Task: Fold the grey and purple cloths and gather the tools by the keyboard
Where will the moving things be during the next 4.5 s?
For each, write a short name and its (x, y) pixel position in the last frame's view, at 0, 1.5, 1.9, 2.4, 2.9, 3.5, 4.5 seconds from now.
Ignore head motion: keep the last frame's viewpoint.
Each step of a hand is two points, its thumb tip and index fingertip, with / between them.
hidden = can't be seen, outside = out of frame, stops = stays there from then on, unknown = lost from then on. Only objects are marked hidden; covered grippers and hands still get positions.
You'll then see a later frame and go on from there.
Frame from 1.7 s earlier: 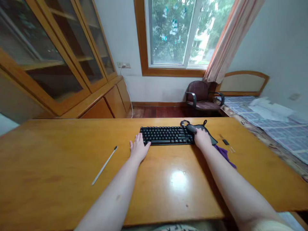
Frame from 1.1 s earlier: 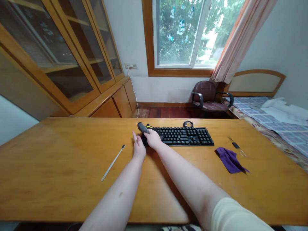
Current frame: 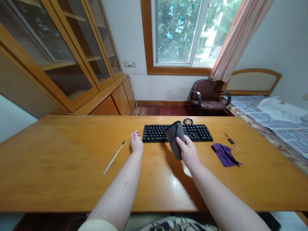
grey cloth: (175, 137) (175, 167) (175, 166) (176, 163) (180, 165) (174, 167) (180, 162)
right hand: (175, 140)/(172, 137) (184, 151)/(183, 154) (186, 149)/(183, 151) (183, 163)/(188, 166) (191, 165)/(195, 170) (175, 166)/(174, 152) (188, 156)/(182, 152)

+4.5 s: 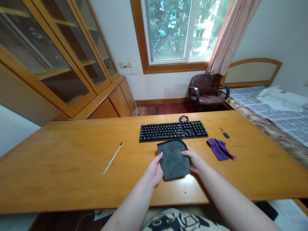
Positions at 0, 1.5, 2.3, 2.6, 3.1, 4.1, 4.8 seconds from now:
grey cloth: (174, 160) (152, 131) (150, 132) stops
purple cloth: (220, 150) (220, 150) (174, 142) (172, 144) (175, 156) (170, 147) (169, 149)
left hand: (164, 154)/(168, 153) (151, 133)/(148, 126) (171, 145)/(171, 143) (170, 147)/(167, 147) (172, 150)/(173, 150) (168, 144)/(168, 142) (169, 143)/(170, 142)
right hand: (181, 153)/(177, 149) (166, 131)/(166, 126) (178, 141)/(178, 140) (177, 139)/(174, 140) (174, 143)/(174, 142) (176, 146)/(175, 140) (175, 150)/(171, 144)

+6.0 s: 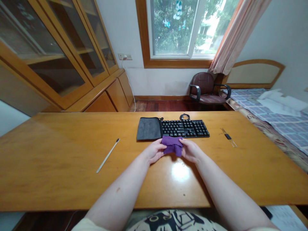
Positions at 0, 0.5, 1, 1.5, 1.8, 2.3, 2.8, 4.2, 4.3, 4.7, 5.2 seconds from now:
purple cloth: (172, 146) (172, 147) (171, 144) (171, 145) (169, 144) (170, 150) (171, 149) (170, 147) (170, 147) (172, 153) (170, 151)
left hand: (167, 148)/(170, 139) (166, 141)/(171, 141) (168, 143)/(170, 139) (168, 143)/(171, 138) (168, 144)/(168, 139) (166, 147)/(165, 140) (172, 158)/(173, 149) (166, 147)/(168, 148) (166, 147)/(168, 145) (167, 157)/(172, 144) (171, 162)/(174, 147)
right hand: (178, 140)/(175, 139) (177, 143)/(176, 143) (176, 144)/(172, 142) (175, 145)/(173, 145) (178, 139)/(180, 138) (179, 147)/(178, 147) (178, 150)/(175, 151) (177, 159)/(172, 151) (177, 154)/(172, 152) (175, 153)/(176, 152) (176, 150)/(174, 152)

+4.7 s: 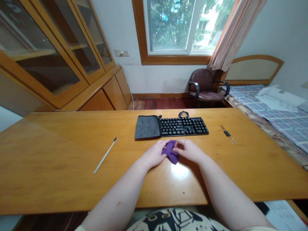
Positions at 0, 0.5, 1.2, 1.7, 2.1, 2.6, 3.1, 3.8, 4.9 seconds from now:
purple cloth: (171, 151) (169, 149) (168, 147) (168, 146) (168, 146) (169, 145) (167, 145) (168, 154) (164, 138)
left hand: (166, 155)/(171, 142) (170, 161)/(173, 146) (160, 142)/(163, 139) (161, 141)/(164, 139) (158, 142)/(163, 144) (161, 144)/(165, 140) (176, 162)/(173, 146) (165, 150)/(169, 144) (165, 138)/(163, 131)
right hand: (174, 151)/(175, 150) (175, 148)/(173, 150) (173, 144)/(174, 141) (175, 143)/(174, 144) (179, 147)/(175, 144) (176, 140)/(176, 142) (175, 143)/(172, 142) (174, 147)/(174, 146) (179, 145)/(177, 147)

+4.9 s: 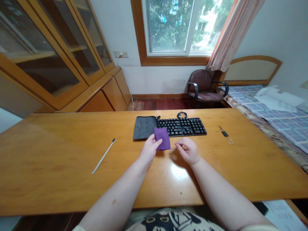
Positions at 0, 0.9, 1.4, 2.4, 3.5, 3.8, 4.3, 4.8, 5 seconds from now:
purple cloth: (162, 139) (143, 126) stops
white toothbrush: (104, 156) (104, 156) (111, 148) (144, 127) stops
left hand: (163, 139)/(161, 132) (136, 129)/(132, 123) (111, 150)/(112, 149) (140, 119)/(138, 118) (140, 126)/(137, 124) (139, 126)/(137, 124) (138, 125)/(140, 123) (136, 127)/(135, 124) (144, 133)/(140, 124)

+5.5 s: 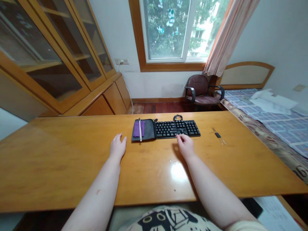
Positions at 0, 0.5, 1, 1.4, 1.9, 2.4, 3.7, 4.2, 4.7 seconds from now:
wire keycap puller with black handle: (218, 135) (218, 138) (189, 134) (147, 127) (147, 129) (148, 127) hidden hidden hidden
black keyboard: (168, 130) (168, 130) (168, 130) (168, 130) (168, 130) (168, 130) (177, 131) (213, 134) (225, 134)
right hand: (179, 135)/(178, 139) (217, 140)/(220, 140) (189, 135)/(189, 136) (148, 129)/(147, 133) (148, 129)/(149, 131) (148, 130)/(151, 131) (168, 137)/(170, 127) (205, 138)/(204, 129) (219, 137)/(216, 130)

